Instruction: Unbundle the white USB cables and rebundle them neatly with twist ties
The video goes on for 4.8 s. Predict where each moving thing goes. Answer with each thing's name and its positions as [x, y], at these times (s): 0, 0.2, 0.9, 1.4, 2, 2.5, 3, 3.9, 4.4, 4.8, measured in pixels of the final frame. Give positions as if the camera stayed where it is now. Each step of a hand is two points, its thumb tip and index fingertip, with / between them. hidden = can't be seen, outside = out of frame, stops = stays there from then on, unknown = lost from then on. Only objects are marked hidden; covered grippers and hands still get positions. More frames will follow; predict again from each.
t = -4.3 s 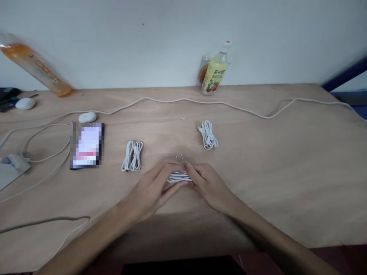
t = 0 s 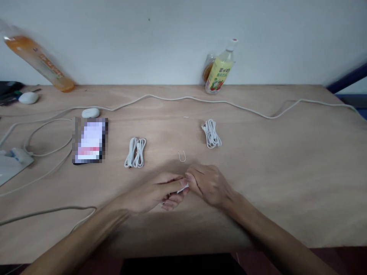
coiled white USB cable: [186, 186] [186, 188] [186, 184] [187, 182] [187, 181] [187, 179] [186, 174] [164, 147] [170, 152] [179, 157]
left hand: [195, 180]/[186, 194] [196, 181]/[190, 199] [187, 178]/[182, 197] [187, 177]/[188, 193] [188, 180]/[194, 191] unknown
right hand: [187, 173]/[188, 186] [188, 175]/[188, 187] [186, 171]/[188, 183] [188, 168]/[189, 182] [188, 168]/[190, 181] [188, 167]/[189, 180] [198, 159]/[187, 170] [186, 158]/[184, 163] [187, 161]/[187, 166] [186, 162]/[184, 167]

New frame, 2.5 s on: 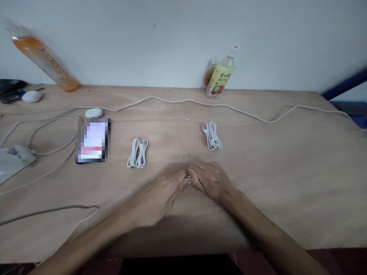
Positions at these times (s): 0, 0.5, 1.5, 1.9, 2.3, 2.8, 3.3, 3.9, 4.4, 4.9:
coiled white USB cable: [189, 180] [188, 174] [167, 148] [174, 152] [182, 157] [183, 161] [183, 163] [180, 167] [182, 169] [182, 164]
right hand: [190, 168]/[190, 181] [200, 160]/[189, 171] [188, 159]/[186, 164] [189, 161]/[189, 167] [188, 162]/[186, 167] [189, 163]/[188, 168] [185, 164]/[189, 171] [180, 173]/[182, 161] [180, 171]/[187, 175] [182, 167]/[183, 171]

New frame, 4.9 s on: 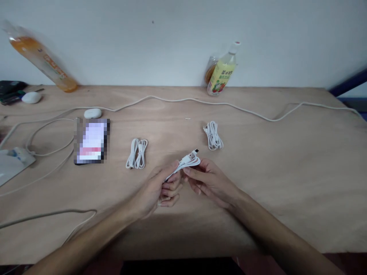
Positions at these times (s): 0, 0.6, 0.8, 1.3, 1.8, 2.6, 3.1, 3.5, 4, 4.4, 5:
coiled white USB cable: [181, 166] [183, 164] [184, 172] [187, 192] [187, 178] [177, 175] [178, 176] [181, 170] [183, 173] [182, 175] [180, 171]
white twist tie: [181, 166] hidden hidden hidden hidden [180, 175] [183, 172] [184, 171] [184, 170] [184, 171] [182, 167]
left hand: [188, 164]/[170, 184] [183, 172]/[187, 155] [185, 181]/[198, 167] [184, 186]/[193, 181] [186, 179]/[181, 181] [184, 162]/[178, 149] [182, 163]/[189, 163] [190, 171]/[177, 190] [189, 167]/[185, 172] [185, 164]/[185, 164] [183, 165]/[183, 153]
right hand: [182, 170]/[183, 174] [185, 168]/[182, 169] [187, 174]/[186, 176] [186, 186]/[186, 191] [180, 180]/[186, 181] [184, 172]/[182, 182] [188, 170]/[185, 177] [187, 166]/[187, 175] [187, 168]/[188, 177] [186, 167]/[186, 176] [184, 168]/[183, 171]

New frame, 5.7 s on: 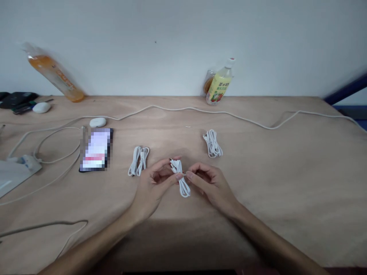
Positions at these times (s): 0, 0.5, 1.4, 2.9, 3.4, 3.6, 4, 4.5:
coiled white USB cable: [181, 178] [180, 179] [188, 178] [180, 175] [181, 174] [181, 175] [177, 168] [176, 167]
left hand: [183, 174]/[181, 158] [183, 170]/[182, 161] [181, 178]/[192, 172] [184, 174]/[182, 181] [184, 173]/[182, 179] [184, 173]/[183, 180] [180, 167]/[182, 169] [181, 169]/[183, 170]
right hand: [184, 172]/[188, 181] [183, 175]/[185, 181] [187, 170]/[192, 179] [208, 185]/[202, 179] unknown

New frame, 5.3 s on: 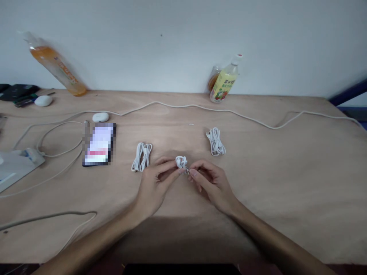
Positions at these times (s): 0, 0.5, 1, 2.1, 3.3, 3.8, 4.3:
coiled white USB cable: [182, 163] [182, 166] [183, 169] [187, 173] [187, 169] [191, 175] [190, 169]
left hand: [184, 168]/[189, 169] [184, 169]/[186, 173] [185, 170]/[190, 172] [188, 171]/[198, 172] [190, 175]/[189, 153] [191, 176]/[193, 163] [189, 173]/[185, 168]
right hand: [188, 171]/[189, 176] [186, 172]/[188, 177] [186, 173]/[188, 179] [185, 173]/[193, 177] [196, 165]/[194, 160] [195, 165]/[191, 172] [192, 165]/[190, 168]

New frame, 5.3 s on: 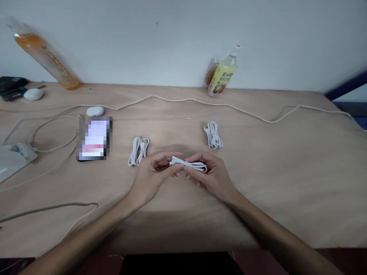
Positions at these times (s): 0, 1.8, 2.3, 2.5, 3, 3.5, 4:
coiled white USB cable: [188, 164] [178, 165] [175, 172] [177, 172] [181, 177] [183, 172] [182, 165]
left hand: [184, 166]/[184, 156] [177, 154]/[178, 146] [178, 160]/[184, 155] [183, 167]/[190, 159] [189, 171]/[196, 165] [189, 164]/[190, 172] [192, 169]/[189, 163]

